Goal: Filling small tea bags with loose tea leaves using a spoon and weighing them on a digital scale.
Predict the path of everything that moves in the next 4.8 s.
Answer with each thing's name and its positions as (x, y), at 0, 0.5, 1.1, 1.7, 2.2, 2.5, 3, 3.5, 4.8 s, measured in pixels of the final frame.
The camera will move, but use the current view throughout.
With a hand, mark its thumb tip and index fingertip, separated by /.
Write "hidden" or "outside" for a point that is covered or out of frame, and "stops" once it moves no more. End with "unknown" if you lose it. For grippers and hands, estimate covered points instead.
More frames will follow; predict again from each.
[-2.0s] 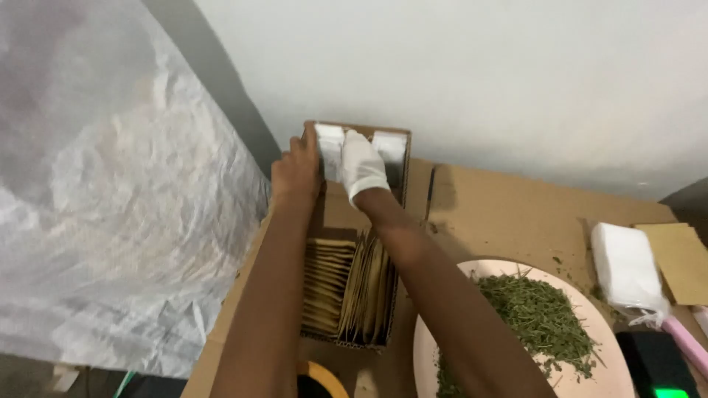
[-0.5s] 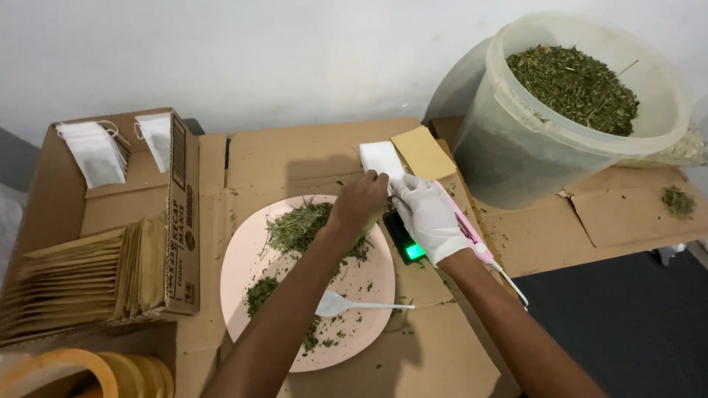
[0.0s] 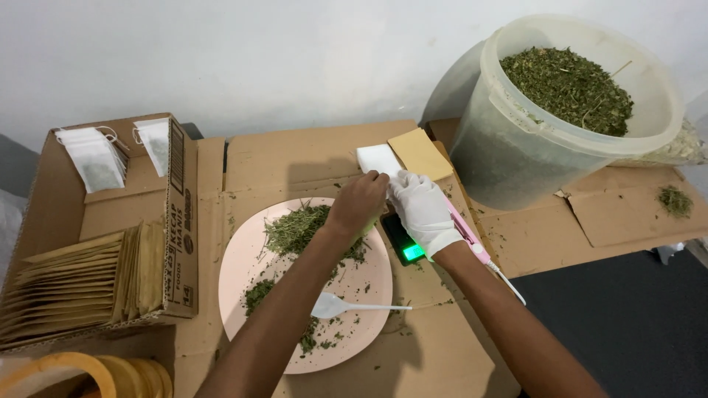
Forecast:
white drawstring tea bag: (378, 161) (380, 163) (404, 237) (315, 342) (303, 349) (301, 356) (300, 354) (300, 355) (306, 352)
left hand: (382, 188)/(382, 189) (382, 203)/(395, 179) (364, 246)/(365, 195) (325, 339)/(320, 318) (317, 356)/(307, 326) (308, 351)/(306, 325) (303, 348)/(302, 322) (308, 365)/(310, 329) (309, 350)/(311, 344)
right hand: (397, 198)/(391, 185) (394, 197)/(393, 194) (421, 225)/(418, 226) (326, 338)/(321, 327) (330, 324)/(323, 334) (329, 332)/(322, 328) (330, 335)/(319, 333) (333, 333)/(322, 336) (317, 370)/(305, 341)

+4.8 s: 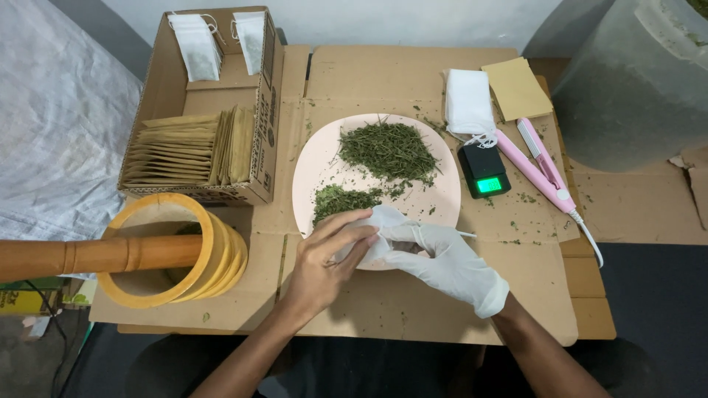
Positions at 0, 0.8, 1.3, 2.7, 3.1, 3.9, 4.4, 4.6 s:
white plastic spoon: (409, 222) (409, 222) (409, 222) (425, 209) (416, 200) (399, 211) stops
white drawstring tea bag: (371, 240) (373, 245) (380, 253) (326, 212) stops
left hand: (373, 239)/(377, 235) (388, 277)/(384, 215) (394, 274)/(393, 230) (344, 222)/(331, 185) (347, 221)/(335, 183) stops
right hand: (376, 261)/(368, 236) (389, 275)/(379, 255) (373, 289)/(364, 257) (443, 200)/(446, 182) (439, 199)/(431, 197) (421, 212)/(415, 211) stops

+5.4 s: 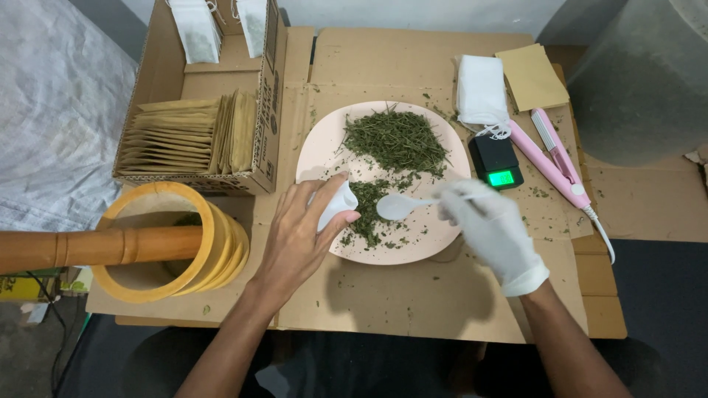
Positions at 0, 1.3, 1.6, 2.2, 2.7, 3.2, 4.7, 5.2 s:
white plastic spoon: (421, 202) (408, 209) (413, 203) (411, 209) (406, 220) (410, 196) (370, 235) (416, 201)
white drawstring tea bag: (337, 205) (339, 203) (338, 201) (359, 214) (354, 209) (322, 188) (320, 184) (332, 192)
left hand: (355, 215)/(346, 176) (356, 214)/(347, 173) (359, 215)/(341, 171) (376, 237)/(364, 190) (371, 238)/(352, 178) (343, 200)/(316, 166) (338, 201)/(315, 153) (351, 210)/(336, 161)
right hand: (443, 194)/(434, 199) (418, 193)/(413, 205) (430, 190)/(427, 194) (434, 201)/(425, 205) (423, 233)/(412, 222) (433, 197)/(424, 199) (385, 250)/(381, 237) (437, 211)/(437, 202)

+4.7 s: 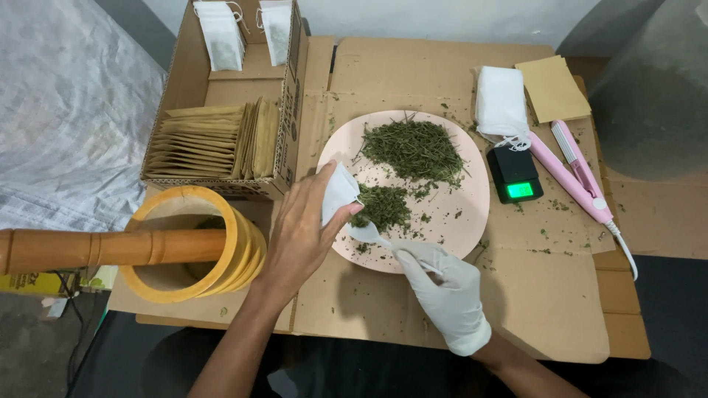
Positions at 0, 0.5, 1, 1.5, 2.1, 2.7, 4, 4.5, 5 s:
white plastic spoon: (387, 244) (435, 212) (438, 226) (431, 226) (422, 207) (413, 225) (415, 224) (429, 219) (393, 235)
white drawstring tea bag: (340, 193) (351, 201) (384, 222) (382, 213) (336, 190) (337, 192) (345, 197) stops
left hand: (357, 210)/(335, 163) (369, 219)/(355, 171) (390, 243)/(388, 201) (395, 232)/(379, 189) (354, 203)/(333, 161) (356, 207)/(334, 164) (362, 212)/(344, 167) stops
right hand: (401, 260)/(398, 247) (456, 223)/(455, 214) (452, 237)/(452, 220) (446, 251)/(445, 229) (434, 216)/(427, 210) (423, 236)/(417, 216) (427, 231)/(417, 219) (432, 224)/(430, 215) (392, 245)/(397, 236)

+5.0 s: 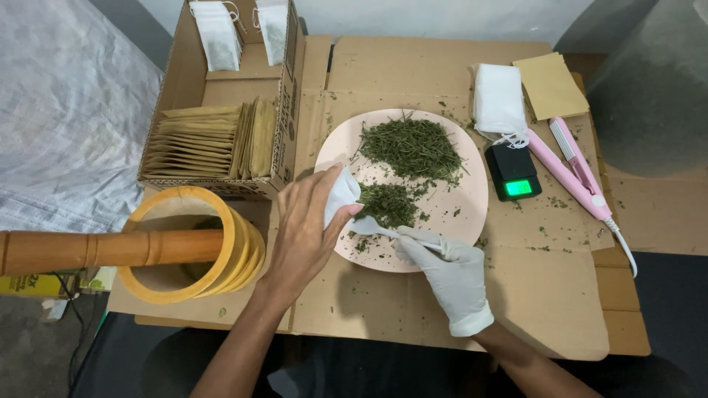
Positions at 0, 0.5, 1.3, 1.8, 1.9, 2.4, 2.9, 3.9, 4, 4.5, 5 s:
white plastic spoon: (392, 233) (404, 218) (429, 216) (422, 219) (428, 216) (414, 206) (390, 219) (406, 216) (398, 223) (406, 231) (424, 212)
white drawstring tea bag: (342, 196) (344, 196) (377, 217) (365, 209) (365, 207) (325, 190) (335, 191) (338, 194) (340, 195) (341, 196) (347, 196)
left hand: (360, 210)/(342, 165) (357, 211)/(344, 168) (384, 242)/(379, 195) (372, 225)/(358, 180) (371, 225)/(358, 181) (345, 196)/(327, 160) (354, 203)/(333, 163) (356, 206)/(337, 165) (357, 208)/(338, 167) (357, 208)/(339, 169) (364, 211)/(346, 166)
right hand: (391, 243)/(395, 234) (412, 224)/(413, 214) (446, 223)/(437, 216) (442, 241)/(436, 224) (442, 236)/(441, 219) (426, 223)/(419, 207) (415, 248)/(389, 228) (424, 227)/(415, 215) (418, 227)/(410, 221) (413, 238)/(411, 234) (443, 223)/(436, 209)

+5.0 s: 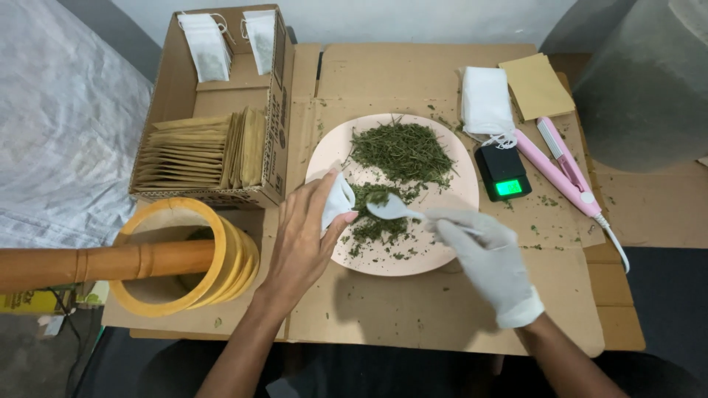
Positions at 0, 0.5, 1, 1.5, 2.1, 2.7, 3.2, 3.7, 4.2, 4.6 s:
white plastic spoon: (416, 214) (419, 224) (410, 226) (405, 232) (427, 207) (389, 226) (390, 231) (389, 243) (395, 242) (407, 240)
white drawstring tea bag: (338, 201) (366, 218) (373, 224) (360, 216) (332, 196) stops
left hand: (356, 216)/(337, 171) (379, 243)/(377, 195) (377, 245)/(375, 199) (368, 235)/(350, 186) (345, 212)/(323, 168) stops
right hand: (435, 224)/(428, 211) (446, 235)/(432, 220) (427, 230)/(422, 226) (420, 243)/(454, 279) (446, 207)/(437, 203) (400, 236)/(401, 225) (402, 229)/(401, 234) (405, 261)/(410, 246) (409, 263)/(413, 248) (418, 256)/(421, 250)

